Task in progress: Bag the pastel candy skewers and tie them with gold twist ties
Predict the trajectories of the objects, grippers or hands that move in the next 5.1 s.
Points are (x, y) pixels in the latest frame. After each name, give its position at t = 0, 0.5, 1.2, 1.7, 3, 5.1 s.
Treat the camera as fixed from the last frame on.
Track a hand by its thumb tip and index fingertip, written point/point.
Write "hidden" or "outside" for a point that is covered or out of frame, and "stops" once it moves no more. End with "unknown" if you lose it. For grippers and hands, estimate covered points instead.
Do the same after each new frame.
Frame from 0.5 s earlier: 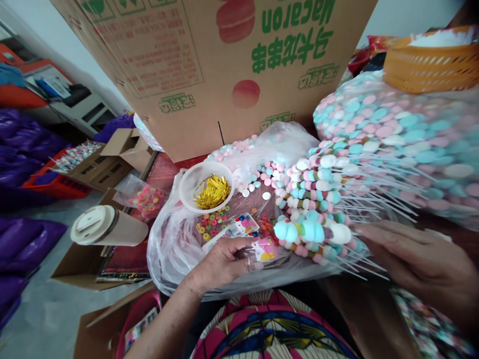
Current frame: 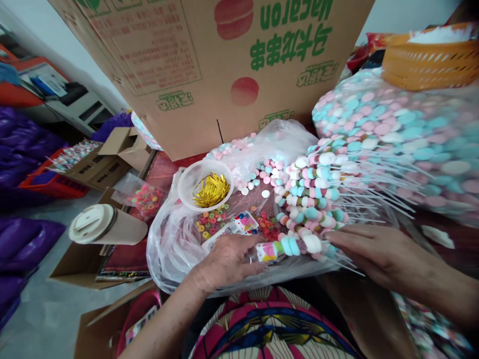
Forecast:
pastel candy skewer: (295, 245) (282, 248) (273, 254) (261, 248) (202, 283) (182, 246)
clear printed candy bag: (262, 253) (263, 254) (266, 257) (261, 248) (202, 283) (182, 246)
left hand: (265, 269)/(266, 243) (277, 283)/(270, 258) (283, 287)/(277, 260) (269, 274)/(269, 249) (220, 249)/(221, 262) (184, 225)/(187, 227)

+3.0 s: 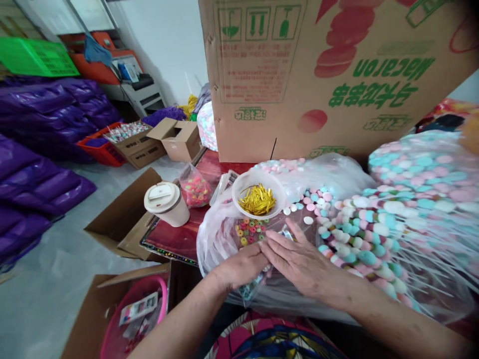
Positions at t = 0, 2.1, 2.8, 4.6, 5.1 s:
pastel candy skewer: (253, 283) (240, 241) (258, 259) (287, 242) (466, 301)
clear printed candy bag: (253, 283) (240, 241) (258, 259) (287, 242) (466, 301)
gold twist tie: hidden (269, 197) (262, 226) (280, 260) hidden
left hand: (275, 257)/(274, 270) (246, 222)/(245, 225) (266, 230)/(268, 237) (292, 250)/(293, 266) (302, 263)/(297, 265)
right hand: (281, 259)/(265, 251) (273, 199)/(268, 204) (268, 231)/(257, 216) (278, 262)/(287, 283) (427, 314)/(404, 291)

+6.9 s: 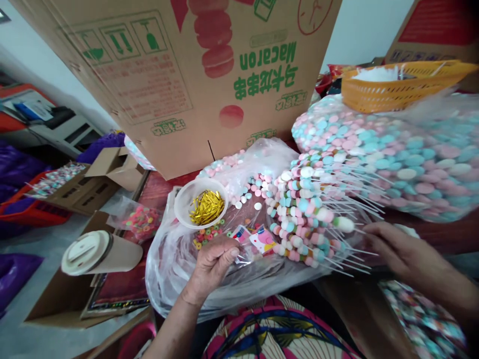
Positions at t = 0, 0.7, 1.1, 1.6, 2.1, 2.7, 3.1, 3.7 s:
pastel candy skewer: (326, 216) (296, 242) (294, 244) (292, 239) (283, 248) (271, 271) (267, 260) (262, 248)
clear printed candy bag: (253, 246) (248, 253) (246, 252) (245, 250) (250, 255) (262, 286) (256, 269) (249, 252)
left hand: (237, 252)/(243, 255) (232, 252)/(233, 265) (227, 246)/(233, 261) (224, 245)/(230, 262) (242, 261)/(245, 252) (274, 333)/(275, 312) (274, 300)/(271, 281) (261, 283)/(261, 228)
right hand: (361, 237)/(357, 239) (354, 244)/(334, 242) (355, 247)/(333, 247) (349, 250)/(332, 246) (340, 247)/(320, 246) (298, 237)/(296, 239) (300, 244)/(294, 247) (296, 242)/(286, 240)

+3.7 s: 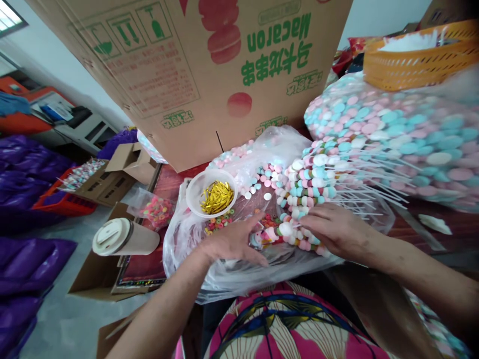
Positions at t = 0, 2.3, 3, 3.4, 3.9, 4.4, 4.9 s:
pastel candy skewer: (272, 234) (278, 242) (266, 252) (271, 243) (263, 248) (266, 244) (259, 257)
clear printed candy bag: (260, 238) (263, 248) (251, 269) (261, 250) (258, 252) (259, 248) (251, 265)
left hand: (272, 267)/(272, 216) (280, 269)/(276, 254) (285, 278)/(290, 241) (266, 274)/(271, 258) (281, 282)/(277, 261) (257, 266)/(267, 251) (281, 279)/(277, 259)
right hand: (308, 229)/(298, 227) (315, 231)/(320, 239) (297, 236)/(299, 244) (305, 223)/(311, 234) (287, 241)/(286, 246) (295, 231)/(305, 241) (283, 246)/(281, 252)

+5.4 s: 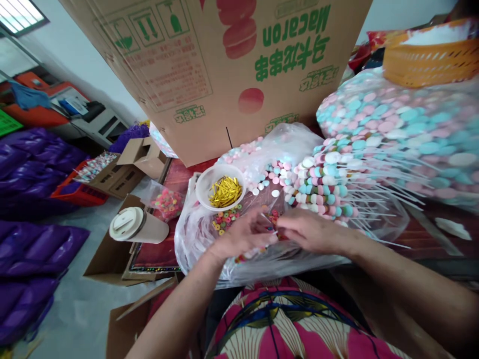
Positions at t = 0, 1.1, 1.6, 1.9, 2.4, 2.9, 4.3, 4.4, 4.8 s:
pastel candy skewer: (252, 249) (257, 240) (257, 242) (249, 261) (243, 249) (229, 271) (224, 258) (226, 259) (229, 262)
clear printed candy bag: (251, 251) (255, 241) (257, 242) (249, 261) (243, 249) (229, 271) (224, 258) (226, 259) (229, 262)
left hand: (276, 244)/(274, 219) (256, 267)/(254, 254) (276, 257)/(265, 253) (261, 234)/(264, 246) (247, 231)/(252, 238) unknown
right hand: (282, 235)/(285, 243) (293, 223)/(309, 234) (268, 221)/(256, 210) (260, 214)/(249, 199) (247, 227)/(252, 238) (242, 245)/(234, 244) (227, 236)/(233, 243) (232, 238)/(234, 244) (233, 236)/(233, 240)

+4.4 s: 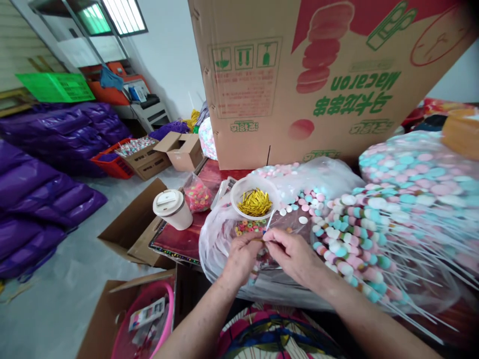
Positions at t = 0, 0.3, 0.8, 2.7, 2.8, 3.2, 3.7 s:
pastel candy skewer: (258, 261) (257, 267) (252, 269) hidden hidden hidden hidden
clear printed candy bag: (258, 261) (257, 267) (252, 269) hidden hidden hidden hidden
pastel candy skewer: hidden hidden hidden (338, 278) (338, 278) (314, 250) (308, 255)
left hand: (263, 244)/(268, 248) (262, 241)/(264, 249) (260, 244)/(260, 238) (279, 254)/(274, 248) (278, 251)/(274, 250) (283, 245)/(281, 254) (286, 236)/(285, 234)
right hand: (270, 243)/(270, 250) (267, 242)/(266, 247) (259, 247)/(260, 259) unknown

